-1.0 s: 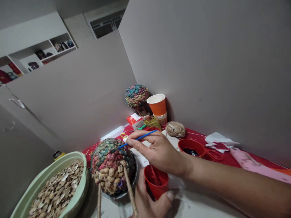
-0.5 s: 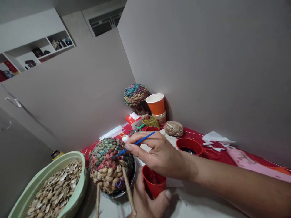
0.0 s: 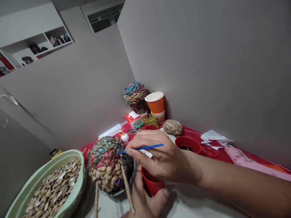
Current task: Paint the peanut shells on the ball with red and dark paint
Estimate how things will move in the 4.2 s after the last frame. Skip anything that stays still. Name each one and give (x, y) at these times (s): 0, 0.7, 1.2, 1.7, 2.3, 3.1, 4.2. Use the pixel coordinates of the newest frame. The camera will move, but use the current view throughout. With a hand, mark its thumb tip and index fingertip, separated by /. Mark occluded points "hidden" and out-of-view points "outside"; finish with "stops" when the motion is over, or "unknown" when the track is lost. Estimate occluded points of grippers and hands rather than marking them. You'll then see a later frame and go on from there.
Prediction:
blue paintbrush: (139, 149) (135, 154) (152, 145) hidden (229, 208) (209, 143) (218, 131)
red cup of red paint with stirrer: (152, 181) (152, 186) (151, 181) (151, 176) (154, 180) (146, 167) (163, 143)
red cup of dark paint: (188, 146) (188, 146) (188, 146) (188, 146) (188, 146) (202, 165) (209, 148)
right hand: (128, 149)/(129, 156) (126, 154)/(129, 162) (132, 145)/(127, 147) outside/(274, 165) (209, 199)/(196, 190) (191, 159)/(199, 137) (194, 144)/(206, 122)

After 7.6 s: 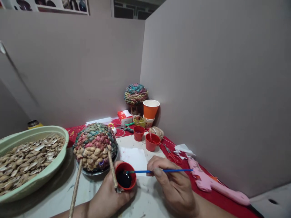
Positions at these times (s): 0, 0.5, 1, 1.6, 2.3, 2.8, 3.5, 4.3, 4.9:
blue paintbrush: (158, 171) (149, 173) (145, 173) (148, 170) (154, 189) hidden (100, 124) (103, 139) (90, 142)
red cup of dark paint: (125, 177) (126, 178) (127, 179) (127, 178) (133, 208) outside (52, 152) (55, 161) (67, 180)
left hand: (136, 188)/(132, 173) (136, 192)/(131, 176) (136, 194)/(131, 174) (136, 189)/(133, 174) outside/(138, 202) outside/(109, 213) (61, 156)/(58, 142) (63, 163)/(58, 150) (72, 186)/(68, 168)
right hand: (154, 167)/(151, 173) (145, 169)/(143, 176) (138, 173)/(139, 181) (144, 167)/(142, 173) (149, 188)/(152, 194) unknown

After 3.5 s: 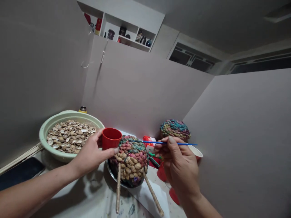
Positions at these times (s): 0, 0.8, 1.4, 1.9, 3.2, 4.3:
blue paintbrush: (166, 143) (160, 156) (153, 153) (145, 151) (138, 160) (134, 154)
red cup of dark paint: (111, 139) (107, 147) (102, 168) (103, 173) (106, 172) (105, 171)
left hand: (119, 148)/(115, 134) (115, 154)/(110, 140) (105, 176)/(104, 158) (103, 182)/(106, 163) (109, 182)/(109, 161) (106, 182)/(107, 160)
right hand: (169, 137)/(162, 141) (156, 155)/(152, 156) (146, 152)/(143, 156) (139, 149)/(139, 157) (133, 157)/(134, 168) (129, 152)/(129, 158)

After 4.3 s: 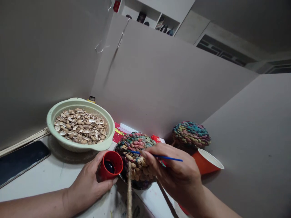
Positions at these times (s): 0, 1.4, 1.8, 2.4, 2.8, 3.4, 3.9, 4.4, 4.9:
blue paintbrush: (154, 156) (147, 149) (154, 159) (160, 166) (180, 171) (177, 158) (167, 137) (143, 167) (144, 176)
red cup of dark paint: (111, 166) (111, 167) (111, 166) (110, 167) (110, 167) (110, 166) (110, 167) (113, 176) (113, 177)
left hand: (112, 178)/(114, 155) (111, 177)/(114, 155) (111, 177)/(113, 155) (110, 178)/(113, 157) (110, 178)/(113, 158) (110, 176)/(112, 156) (110, 177)/(112, 157) (111, 184)/(115, 163) (112, 185)/(115, 163)
right hand: (147, 152)/(146, 160) (142, 148)/(139, 152) (147, 157)/(142, 161) (153, 164)/(148, 169) (167, 167)/(162, 168) (171, 154)/(166, 162) (166, 131)/(165, 146) (138, 168)/(135, 177) (141, 176)/(136, 183)

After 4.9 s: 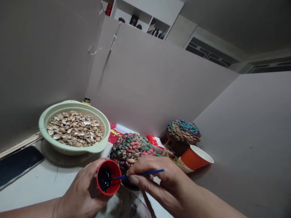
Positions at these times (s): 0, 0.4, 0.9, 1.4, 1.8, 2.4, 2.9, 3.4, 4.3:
blue paintbrush: (136, 174) (163, 154) (165, 142) (163, 140) (165, 142) (179, 158) (169, 160) (171, 162) (197, 175)
red cup of dark paint: (109, 177) (107, 173) stops
left hand: (108, 186)/(110, 164) (108, 182)/(109, 160) (107, 183)/(109, 160) (107, 184)/(110, 161) (105, 183)/(109, 160) stops
right hand: (134, 175)/(129, 181) (159, 150)/(156, 158) (160, 139)/(159, 151) (156, 138)/(153, 147) (159, 142)/(155, 146) (177, 155)/(172, 161) (168, 157)/(164, 163) (170, 160)/(163, 166) (184, 168)/(181, 174)

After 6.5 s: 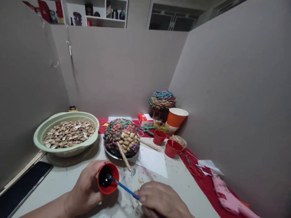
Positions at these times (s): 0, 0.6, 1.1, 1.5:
blue paintbrush: (130, 191) (138, 197) (143, 196) hidden
red cup of dark paint: (108, 179) (113, 182) (110, 170) (105, 161)
left hand: (108, 186)/(108, 166) (114, 189)/(116, 170) (111, 178)/(112, 161) (108, 168)/(105, 153)
right hand: (146, 207)/(137, 205) (134, 199)/(127, 199) (143, 203)/(137, 199) unknown

